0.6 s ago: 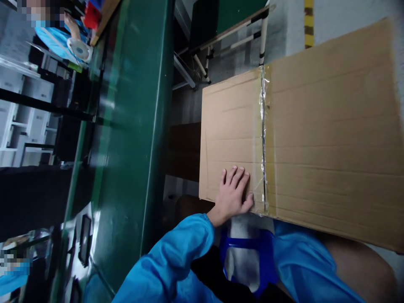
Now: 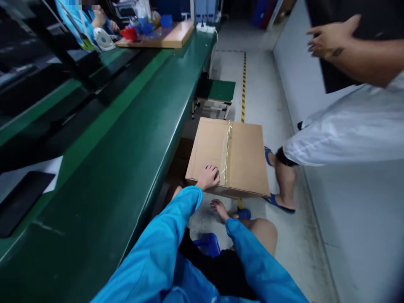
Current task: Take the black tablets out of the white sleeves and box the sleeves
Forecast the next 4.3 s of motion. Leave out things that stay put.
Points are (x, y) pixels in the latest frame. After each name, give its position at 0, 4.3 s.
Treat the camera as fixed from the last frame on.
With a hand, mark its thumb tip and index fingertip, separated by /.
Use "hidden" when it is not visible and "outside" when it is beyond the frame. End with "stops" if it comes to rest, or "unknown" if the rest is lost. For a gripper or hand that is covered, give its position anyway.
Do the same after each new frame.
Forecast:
taped cardboard box: (229, 157) (221, 131)
right hand: (209, 198)/(211, 201) (168, 137)/(174, 140)

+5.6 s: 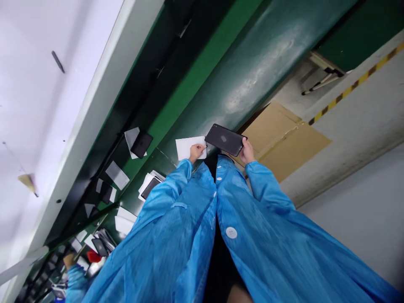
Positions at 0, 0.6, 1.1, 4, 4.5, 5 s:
black tablet: (225, 139) (220, 140) (215, 149) hidden hidden hidden
black tablet: (141, 144) (141, 144) (141, 144) hidden hidden (149, 148)
white sleeve: (117, 175) (117, 175) (117, 175) (115, 176) (111, 185) (135, 199)
white sleeve: (133, 140) (133, 140) (133, 140) hidden hidden (146, 146)
left hand: (205, 147)/(203, 150) (204, 145)/(206, 147) (210, 149)/(211, 151) (133, 173)/(133, 170) (139, 174)/(138, 171) (176, 176)/(175, 178)
right hand: (242, 136)/(239, 139) (233, 138)/(235, 139) (213, 144)/(217, 144) unknown

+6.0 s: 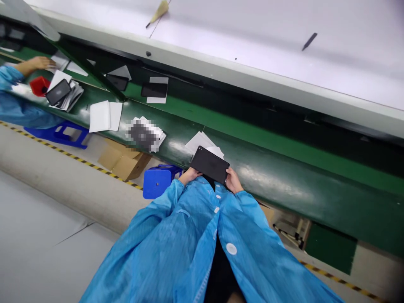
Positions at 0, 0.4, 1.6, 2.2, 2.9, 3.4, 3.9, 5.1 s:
black tablet: (210, 164) (220, 160) (229, 150) (227, 152) (219, 156) (220, 160) hidden hidden
white sleeve: (213, 154) (209, 160) (187, 132) (190, 154) (188, 153) (207, 150) (209, 152) (210, 155)
black tablet: (154, 89) (154, 89) (154, 89) (154, 89) (154, 89) (154, 89) (154, 89) (183, 105)
white sleeve: (158, 90) (158, 90) (158, 90) (158, 90) (158, 90) (158, 90) (158, 90) (189, 107)
left hand: (202, 163)/(202, 162) (210, 167)/(209, 169) (192, 144)/(186, 152) (204, 154)/(203, 158) (203, 156)/(203, 159) (217, 161)/(215, 165) (219, 165)/(216, 168) (184, 110)/(188, 108)
right hand: (223, 170)/(225, 167) (226, 168)/(227, 165) (245, 156)/(249, 159) (241, 157)/(244, 160) (230, 158)/(233, 159) (218, 157)/(220, 157) (217, 160)/(220, 160) unknown

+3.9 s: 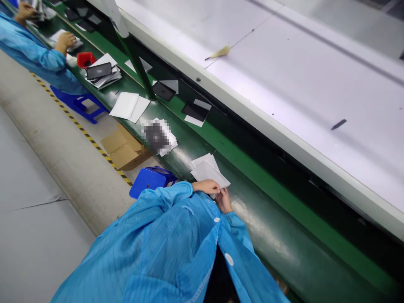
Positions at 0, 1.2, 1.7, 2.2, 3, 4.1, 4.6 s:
black tablet: (195, 111) (186, 97) (186, 102) (166, 136) (244, 182) (268, 186) (261, 184)
white sleeve: (198, 113) (190, 99) (189, 100) (170, 132) (203, 167) (221, 169) (219, 168)
left hand: (217, 192)/(214, 194) (202, 126)/(206, 127) (205, 135)/(209, 133) (194, 165)/(195, 166) (198, 174)/(194, 176) (211, 173)/(207, 175) (211, 174)/(207, 176)

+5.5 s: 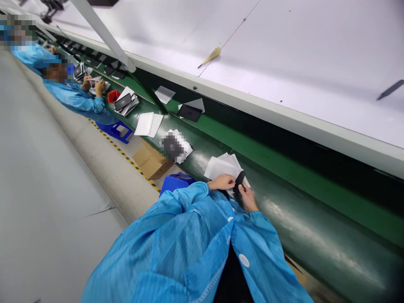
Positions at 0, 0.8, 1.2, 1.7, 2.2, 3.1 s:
white sleeve: (222, 170) (231, 175) stops
black tablet: (172, 146) (172, 146) (173, 145) (211, 161) (238, 170) (243, 172)
white sleeve: (178, 143) (178, 143) (178, 143) (178, 143) (174, 143) (205, 164)
left hand: (234, 184)/(231, 187) (183, 159)/(183, 155) (177, 157)/(180, 155) (218, 179)/(221, 178) (183, 157)/(183, 155) (190, 159)/(190, 162)
right hand: (238, 184)/(237, 182) (240, 191)/(243, 195) (248, 188)/(250, 192) (217, 169)/(213, 173) (241, 179)/(242, 179) (247, 185)/(249, 186)

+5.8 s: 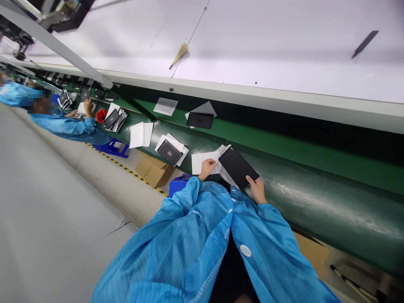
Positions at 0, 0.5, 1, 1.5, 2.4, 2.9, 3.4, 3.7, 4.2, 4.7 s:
white sleeve: (206, 162) (218, 157) (230, 159) (238, 166) (252, 173) stops
black tablet: (200, 120) (200, 120) (200, 120) (200, 120) (245, 153) (273, 175) (266, 171) (268, 172) (267, 174) (262, 174)
white sleeve: (204, 110) (204, 110) (204, 110) (204, 110) (204, 110) (222, 116) (243, 151) (241, 159) stops
left hand: (215, 164)/(216, 164) (224, 168)/(226, 169) (238, 175)/(239, 175) (203, 137)/(207, 136) (234, 157)/(238, 159) (208, 128)/(212, 125) (215, 147)/(216, 149) (211, 167)/(219, 161) (237, 172)/(239, 167) (235, 166)/(236, 168)
right hand: (245, 175)/(244, 175) (237, 174)/(240, 181) (237, 174)/(237, 177) (248, 180)/(249, 187) (251, 155)/(251, 155) (277, 181)/(279, 181) (278, 177)/(279, 179) (274, 178)/(277, 180) (276, 184)/(279, 184) (271, 184)/(274, 183)

